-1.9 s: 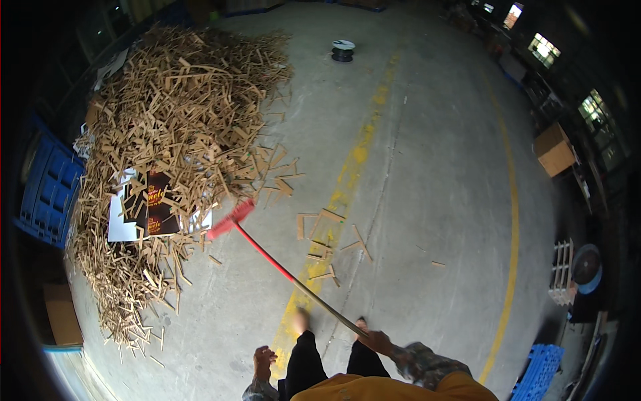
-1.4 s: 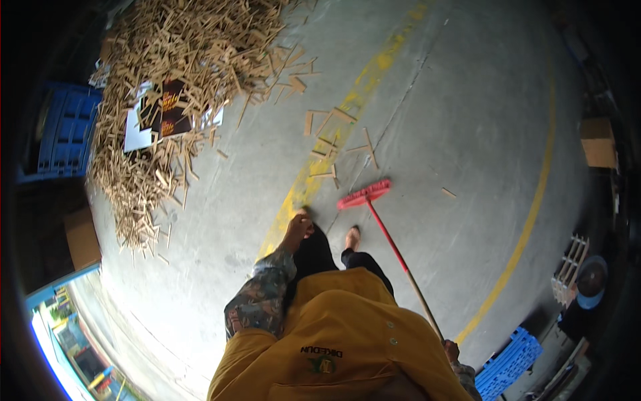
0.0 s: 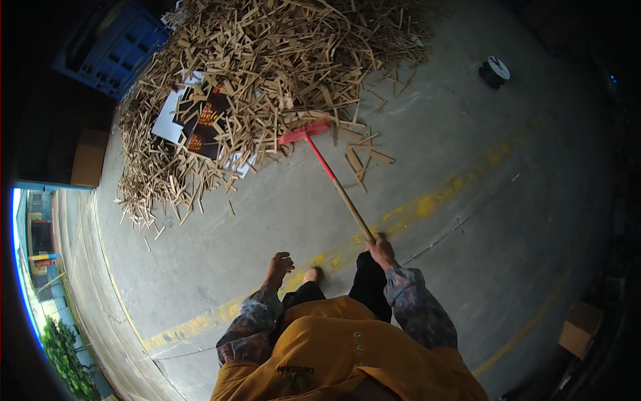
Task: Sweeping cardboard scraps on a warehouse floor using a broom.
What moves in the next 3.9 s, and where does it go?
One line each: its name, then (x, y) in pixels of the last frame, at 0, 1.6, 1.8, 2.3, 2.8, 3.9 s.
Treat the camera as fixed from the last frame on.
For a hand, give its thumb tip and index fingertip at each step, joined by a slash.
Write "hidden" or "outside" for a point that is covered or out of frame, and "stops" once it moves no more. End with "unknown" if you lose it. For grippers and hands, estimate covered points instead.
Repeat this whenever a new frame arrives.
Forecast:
red broom with wooden handle: (332, 176) (432, 73) (445, 47) (466, 25) (476, 25) (468, 1)
left hand: (290, 260)/(290, 255) (423, 76)/(421, 78) (422, 60)/(419, 63) (426, 48)/(426, 48) (452, 4)/(451, 6) outside
right hand: (369, 245)/(378, 251) (495, 133)/(499, 143) (501, 102)/(505, 112) (501, 60)/(504, 68) (505, 50)/(508, 57) (504, 10)/(509, 14)

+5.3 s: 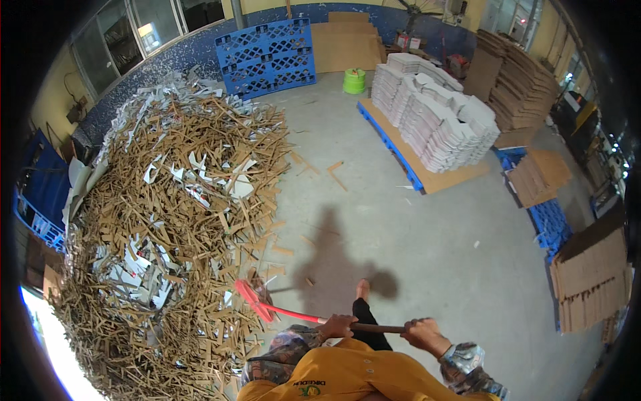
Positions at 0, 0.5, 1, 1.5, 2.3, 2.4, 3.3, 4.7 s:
red broom with wooden handle: (309, 319) (297, 232) (299, 104) (312, 63) (316, 33) (318, 29) (320, 25) (285, 37)
left hand: (352, 331)/(356, 320) (328, 216)/(324, 217) (298, 95)/(296, 98) (308, 59)/(307, 67) (314, 31)/(312, 34) (317, 27)/(315, 29) (320, 19)/(318, 22) (281, 32)/(279, 30)
right hand: (404, 337)/(412, 332) (409, 145)/(412, 142) (405, 184)/(410, 186) (393, 121)/(394, 124) (366, 89)/(366, 90) (363, 89)/(364, 91) (361, 71)/(360, 73) (356, 48)/(356, 49)

